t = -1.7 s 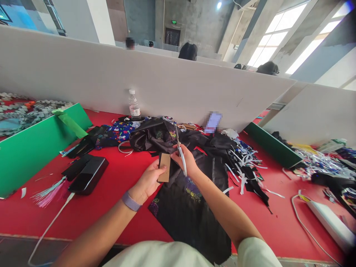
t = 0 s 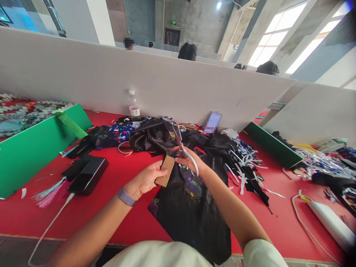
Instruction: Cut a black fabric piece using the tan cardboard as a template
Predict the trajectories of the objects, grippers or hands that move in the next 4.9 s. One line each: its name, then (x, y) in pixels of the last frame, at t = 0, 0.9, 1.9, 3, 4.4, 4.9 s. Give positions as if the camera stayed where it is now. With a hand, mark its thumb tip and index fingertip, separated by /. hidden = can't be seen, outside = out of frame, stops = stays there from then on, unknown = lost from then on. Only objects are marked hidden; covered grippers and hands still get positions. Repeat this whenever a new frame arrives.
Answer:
tan cardboard template with black fabric backing: (165, 171) (166, 173) (166, 170) (147, 146) (146, 150) (149, 152)
white-handled scissors: (182, 149) (179, 150) (178, 147) (162, 183) (164, 179) (164, 179)
left hand: (171, 171)/(173, 166) (173, 174)/(174, 168) (173, 169)/(172, 167) (153, 145)/(151, 143) (151, 148)/(149, 148) (152, 150)/(150, 152)
right hand: (175, 159)/(173, 152) (174, 162)/(171, 153) (171, 158)/(171, 149) (165, 171)/(152, 190) (171, 168)/(153, 182) (172, 168)/(154, 182)

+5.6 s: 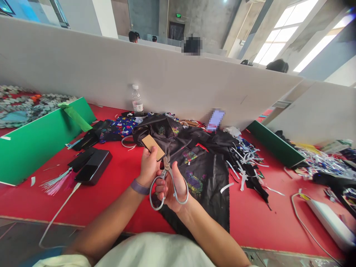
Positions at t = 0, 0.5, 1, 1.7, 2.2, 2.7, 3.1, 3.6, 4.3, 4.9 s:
left hand: (156, 146)/(154, 148) (156, 145)/(154, 150) (158, 145)/(156, 150) (157, 145)/(156, 148) (158, 144)/(156, 148) (158, 144)/(156, 149) (159, 144)/(156, 149) (160, 144)/(158, 147) (160, 143)/(157, 147) (159, 140)/(156, 140)

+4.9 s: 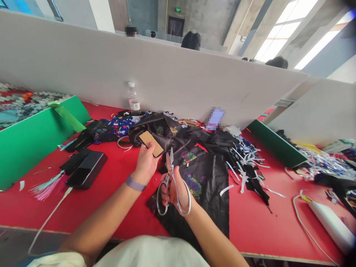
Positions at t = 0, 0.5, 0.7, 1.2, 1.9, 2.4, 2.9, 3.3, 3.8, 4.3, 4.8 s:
right hand: (178, 164)/(162, 180) (174, 171)/(165, 184) (174, 172)/(166, 184) (173, 171)/(167, 184) (175, 169)/(167, 182) (173, 169)/(168, 182) (175, 168)/(170, 182) stops

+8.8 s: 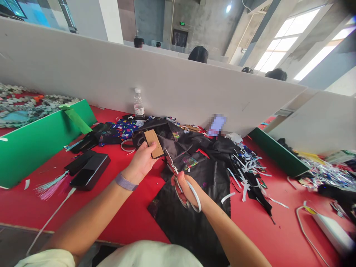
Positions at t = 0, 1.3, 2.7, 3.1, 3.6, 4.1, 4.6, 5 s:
tan cardboard template with black fabric backing: (154, 144) (154, 144) (156, 146) (155, 143) (160, 135) (163, 136) stops
white-handled scissors: (177, 174) (177, 174) (176, 174) (175, 171) (179, 162) stops
left hand: (158, 143)/(155, 140) (159, 143)/(156, 141) (161, 144)/(158, 143) (160, 142)/(159, 139) (163, 134)/(162, 132) (166, 134)/(166, 133) stops
right hand: (179, 171)/(174, 186) (180, 169)/(174, 186) (181, 168)/(172, 185) (180, 165)/(172, 183) (182, 156)/(173, 171) stops

